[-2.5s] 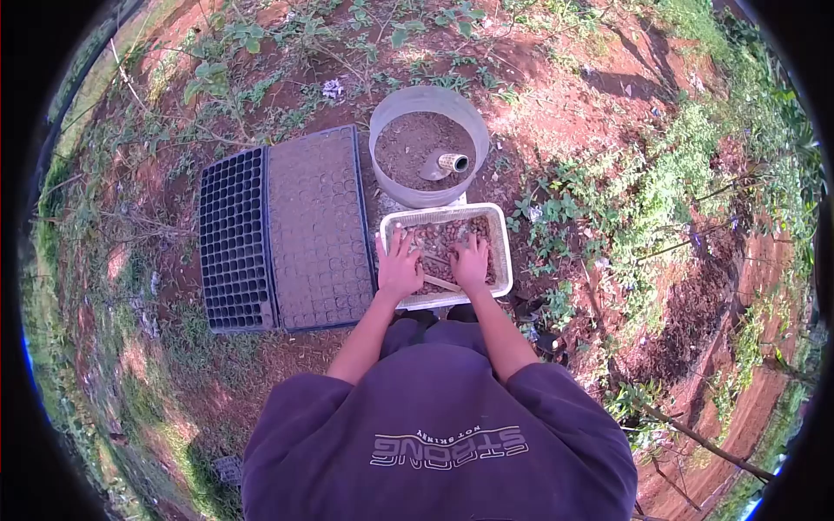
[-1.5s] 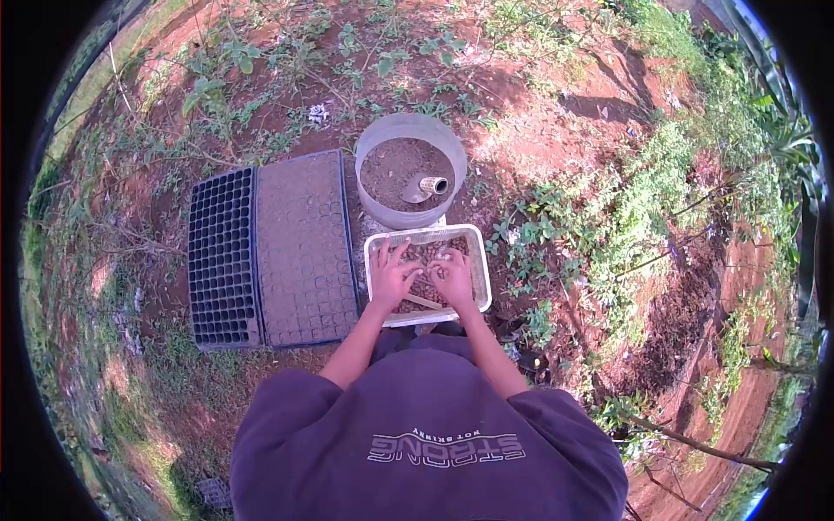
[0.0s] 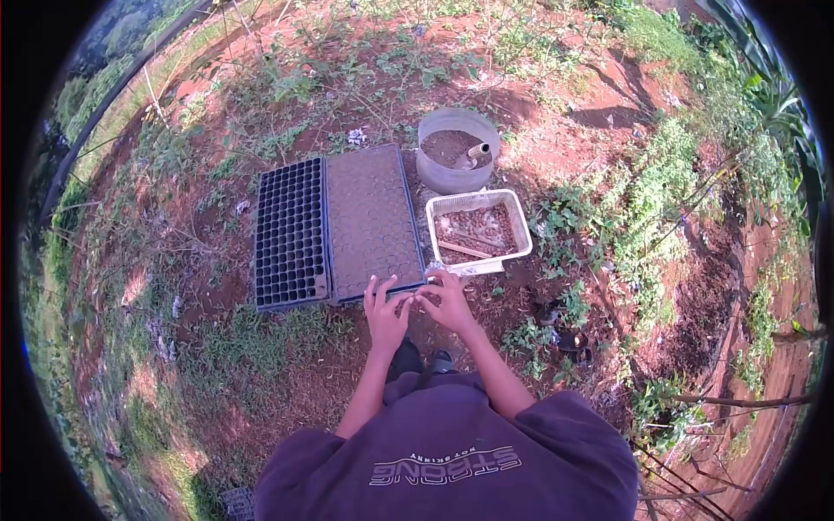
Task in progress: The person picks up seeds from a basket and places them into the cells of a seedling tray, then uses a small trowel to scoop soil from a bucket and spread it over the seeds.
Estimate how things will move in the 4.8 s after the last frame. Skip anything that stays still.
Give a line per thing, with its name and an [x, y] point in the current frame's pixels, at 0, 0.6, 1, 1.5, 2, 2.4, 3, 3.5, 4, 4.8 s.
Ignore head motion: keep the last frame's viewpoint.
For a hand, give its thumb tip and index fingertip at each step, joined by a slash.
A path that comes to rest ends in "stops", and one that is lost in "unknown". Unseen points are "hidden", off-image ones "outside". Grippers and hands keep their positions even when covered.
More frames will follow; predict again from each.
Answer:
small seed: [414, 296] [370, 310] [319, 319] [316, 303] [321, 291] hidden hidden hidden hidden hidden
left hand: [410, 302]/[409, 297] [365, 315]/[362, 310] [315, 325]/[312, 319] [290, 314]/[286, 299] [305, 312]/[303, 291] [305, 312]/[305, 292] [303, 310]/[304, 290] [304, 308]/[304, 290] [301, 306]/[302, 289] [299, 302]/[301, 288]
right hand: [420, 301]/[420, 294] [373, 315]/[376, 307] [323, 324]/[325, 317] [316, 305]/[319, 300] [323, 292]/[325, 288] [324, 290]/[324, 284] [323, 299]/[324, 285] [325, 302]/[325, 287] [324, 302]/[326, 287] [323, 297]/[323, 279]

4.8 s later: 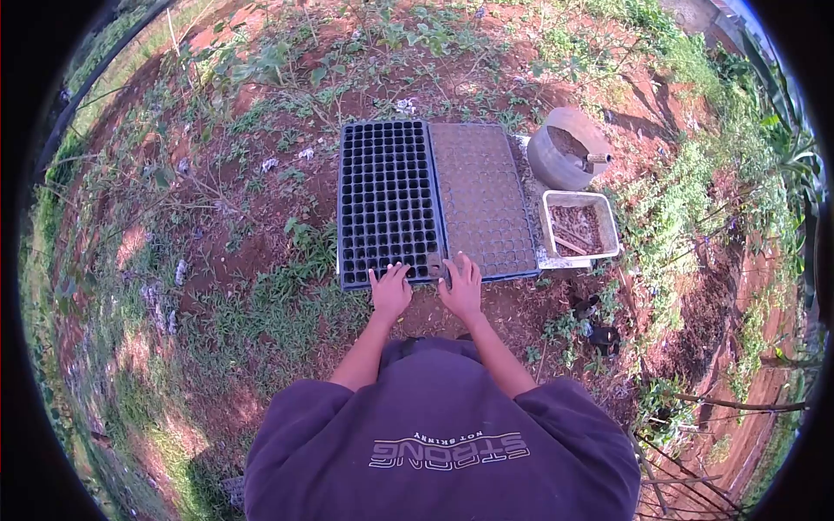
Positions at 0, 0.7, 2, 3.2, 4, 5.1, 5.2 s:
thin wooden stick: [575, 236] [575, 236] [564, 233] [551, 245] [450, 284] [433, 276] [436, 272]
left hand: [403, 282]/[406, 265] [449, 265]/[446, 246] [558, 254]/[550, 235] [542, 250]/[539, 244] [440, 287]/[436, 284] [412, 298]/[413, 270] [412, 298]/[413, 271]
right hand: [442, 279]/[446, 259] [512, 272]/[519, 257] [575, 249]/[570, 238] [562, 248]/[560, 243] [462, 286]/[458, 279] [447, 276]/[445, 274] [448, 274]/[447, 272]

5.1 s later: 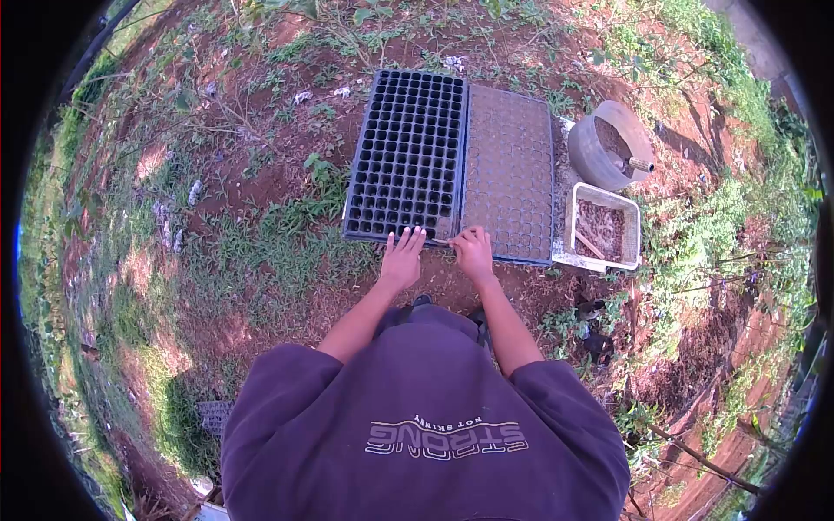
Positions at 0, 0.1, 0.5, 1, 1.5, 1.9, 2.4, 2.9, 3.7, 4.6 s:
thin wooden stick: [440, 241] [445, 238] [444, 237] [456, 232] [452, 233] [447, 237] [444, 234] [441, 235] [442, 236] [456, 231]
right hand: [455, 244]/[453, 242] [457, 243]/[456, 241] [454, 244]/[454, 241] [457, 242]/[460, 239] [456, 245]/[459, 241] [455, 245]/[458, 240] [450, 241]/[453, 237] [451, 242]/[453, 236] [463, 248]/[465, 236] [460, 234]/[458, 225]

